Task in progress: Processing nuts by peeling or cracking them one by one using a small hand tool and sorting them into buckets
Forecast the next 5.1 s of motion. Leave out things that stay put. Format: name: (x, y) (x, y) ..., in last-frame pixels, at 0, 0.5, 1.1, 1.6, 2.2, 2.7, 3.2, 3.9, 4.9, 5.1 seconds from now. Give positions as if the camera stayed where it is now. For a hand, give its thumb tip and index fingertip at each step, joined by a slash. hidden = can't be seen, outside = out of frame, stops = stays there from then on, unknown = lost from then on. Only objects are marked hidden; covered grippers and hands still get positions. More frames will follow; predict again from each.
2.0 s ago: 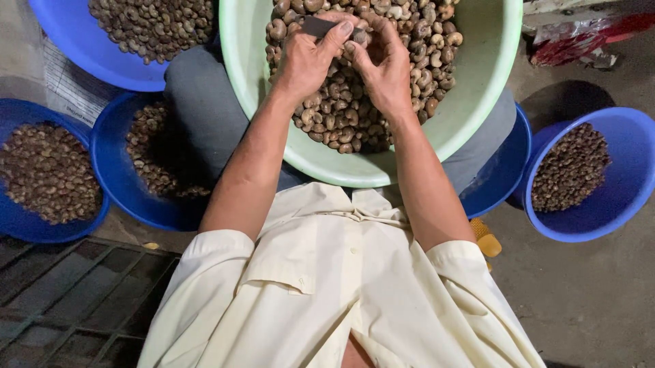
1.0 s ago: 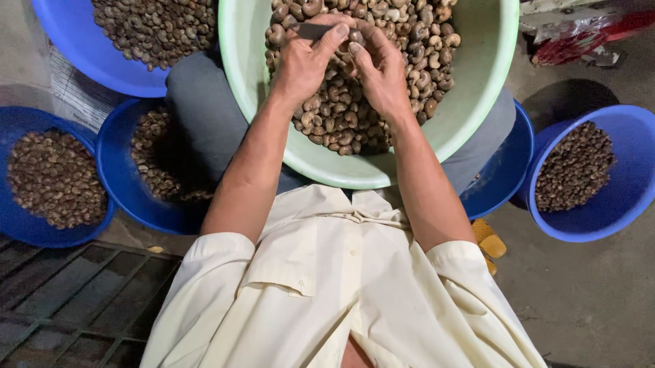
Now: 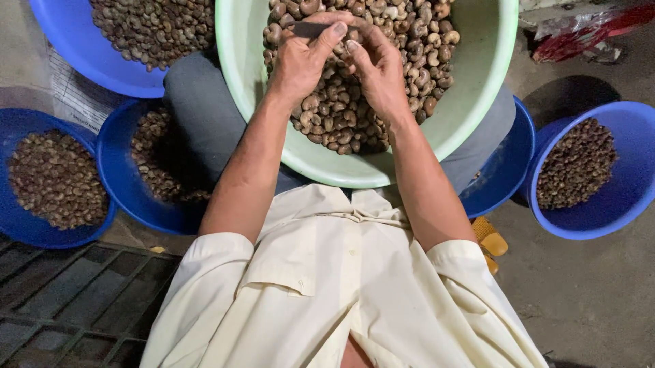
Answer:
small flat metal blade: (312, 30) (312, 30) (312, 31) (314, 30) (312, 32) (313, 31) (317, 34) (293, 20) (269, 15) (270, 16)
brown cashew nuts in shell: (352, 35) (351, 31) (355, 30) (361, 33) (365, 28) (365, 31) (365, 33) (561, 127) hidden hidden
left hand: (340, 29)/(349, 19) (336, 29)/(346, 18) (339, 28)/(347, 18) (339, 30)/(350, 18) (338, 32)/(350, 16) (341, 29)/(351, 17) (345, 33)/(355, 25) (316, 18)/(327, 13) (294, 12)/(313, 13) (293, 11)/(308, 4)
right hand: (350, 46)/(350, 21) (354, 42)/(344, 24) (351, 41)/(350, 16) (352, 43)/(361, 21) (362, 40)/(364, 18) (354, 44)/(370, 17) (352, 41)/(367, 20) (547, 117)/(577, 120) (356, 48)/(348, 21) (332, 47)/(320, 10)

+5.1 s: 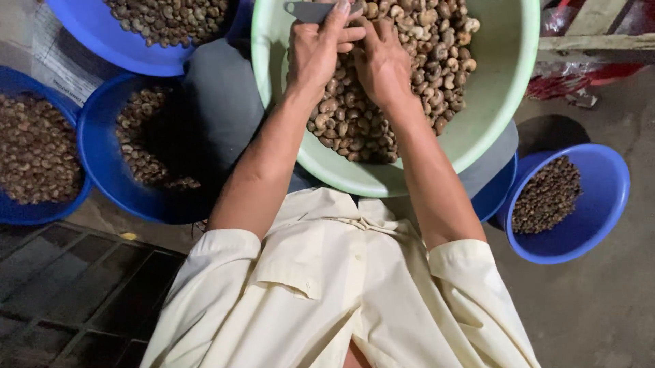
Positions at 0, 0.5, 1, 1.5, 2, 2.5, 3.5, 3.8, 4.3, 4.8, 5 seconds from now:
small flat metal blade: (316, 11) (341, 22) (355, 33) (352, 33) (354, 33) stops
left hand: (343, 10)/(353, 6) (366, 26)/(374, 15) (379, 44)/(389, 33) (376, 38)/(386, 29) (380, 40)/(389, 32) (381, 38)/(390, 30) (382, 47)/(390, 42) (382, 45)/(391, 37) (380, 45)/(389, 41) (388, 43)/(399, 34) (387, 43)/(398, 29)
right hand: (362, 52)/(360, 14) (400, 43)/(386, 43) (397, 49)/(387, 31) (398, 50)/(391, 41) (390, 52)/(396, 30) (385, 55)/(397, 32) (381, 58)/(396, 43) (382, 56)/(396, 42) (383, 56)/(383, 51) (404, 51)/(393, 46) (409, 50)/(394, 43)

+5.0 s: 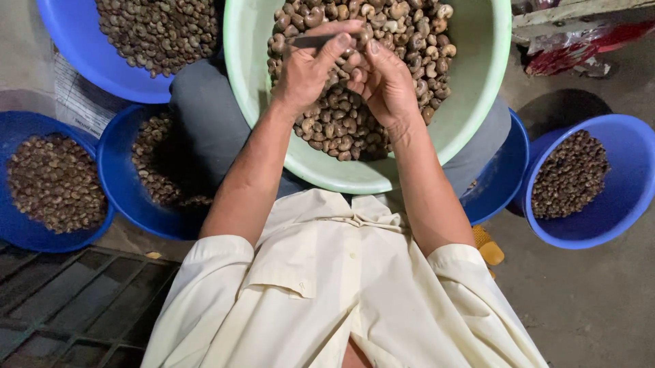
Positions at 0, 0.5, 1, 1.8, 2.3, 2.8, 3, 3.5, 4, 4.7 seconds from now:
small flat metal blade: (315, 41) (304, 31) (305, 32) (312, 33) (322, 41) (320, 43) stops
brown cashew nuts in shell: (362, 39) (540, 121) hidden hidden hidden hidden hidden hidden hidden hidden
left hand: (345, 43)/(355, 27) (328, 29)/(334, 17) (329, 36)/(333, 21) (331, 35)/(337, 24) (348, 50)/(356, 37) (347, 48)/(355, 36) (346, 49)/(355, 37) (349, 54)/(356, 45) stops
right hand: (373, 46)/(358, 41) (533, 118)/(554, 105) (523, 145)/(537, 136) (349, 67)/(347, 50) (362, 54)/(365, 33) (353, 55)/(361, 37) (352, 55)/(365, 40) (352, 57)/(366, 42) (354, 59)/(368, 44) (351, 59)/(368, 48)

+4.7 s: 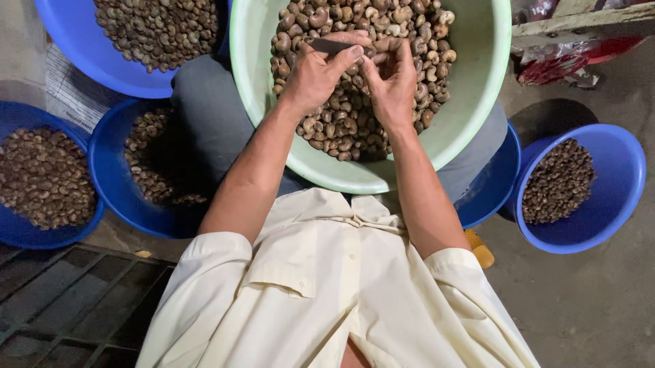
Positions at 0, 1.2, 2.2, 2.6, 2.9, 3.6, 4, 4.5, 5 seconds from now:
small flat metal blade: (332, 46) (333, 45) (327, 43) (327, 42) (327, 42) (340, 53) (337, 53) (330, 39) (324, 35)
brown cashew nuts in shell: (369, 52) (371, 50) (369, 48) (368, 47) (366, 47) (373, 61) (369, 58) (522, 119) (512, 173)
left hand: (357, 52)/(366, 44) (358, 52)/(366, 41) (356, 48)/(366, 34) (356, 45)/(368, 32) (354, 45)/(362, 32) (363, 61)/(372, 52) (359, 56)/(369, 46) (348, 43)/(356, 30) (344, 38)/(352, 27)
right hand: (359, 59)/(377, 50) (363, 57)/(360, 50) (379, 55)/(365, 48) (375, 58)/(362, 48) (374, 58)/(363, 50) (362, 63)/(369, 56) (360, 70)/(371, 64) (504, 115)/(526, 104) (504, 163)/(516, 157)

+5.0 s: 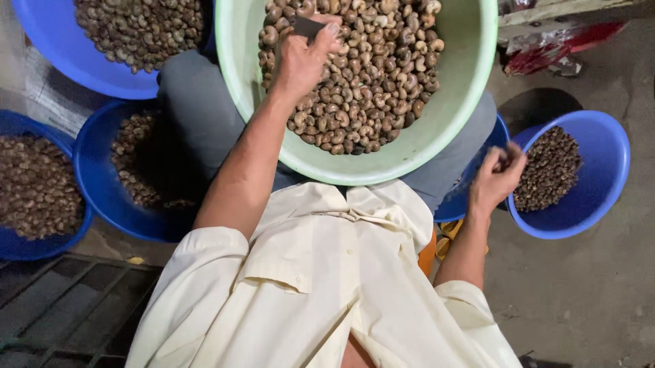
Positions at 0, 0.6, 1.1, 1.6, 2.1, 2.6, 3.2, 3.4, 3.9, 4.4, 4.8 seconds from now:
small flat metal blade: (310, 28) (309, 29) (319, 33) (322, 37) (321, 38) (322, 38) (321, 37) (321, 38) (322, 39) (326, 43) (327, 44)
left hand: (330, 30)/(337, 19) (324, 31)/(329, 17) (338, 37)/(345, 27) (344, 44)/(353, 37) (344, 44)/(352, 38) (345, 45)/(353, 38) (345, 42)/(351, 33) (344, 43)/(354, 37) (345, 45)/(355, 37) (347, 50)/(355, 41) (347, 51)/(354, 43)
right hand: (495, 151)/(507, 144) (338, 89)/(339, 61) (364, 46)/(364, 34) (352, 51)/(354, 27) (350, 49)/(354, 29) (352, 49)/(354, 27) (348, 55)/(355, 28) (349, 53)/(355, 27) (346, 56)/(358, 32) (344, 61)/(354, 36) (345, 61)/(356, 39)

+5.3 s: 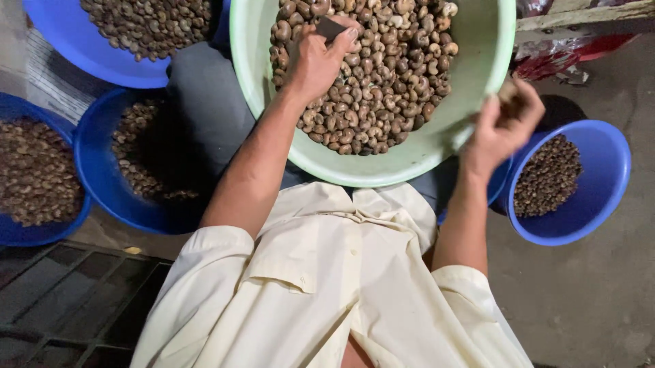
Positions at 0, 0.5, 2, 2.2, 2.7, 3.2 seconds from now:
brown cashew nuts in shell: (509, 96) (509, 169) hidden hidden hidden hidden
right hand: (489, 95)/(515, 83) (500, 159)/(513, 153) (363, 49)/(371, 27) (362, 51)/(368, 23) (354, 55)/(364, 29) (357, 51)/(364, 28)

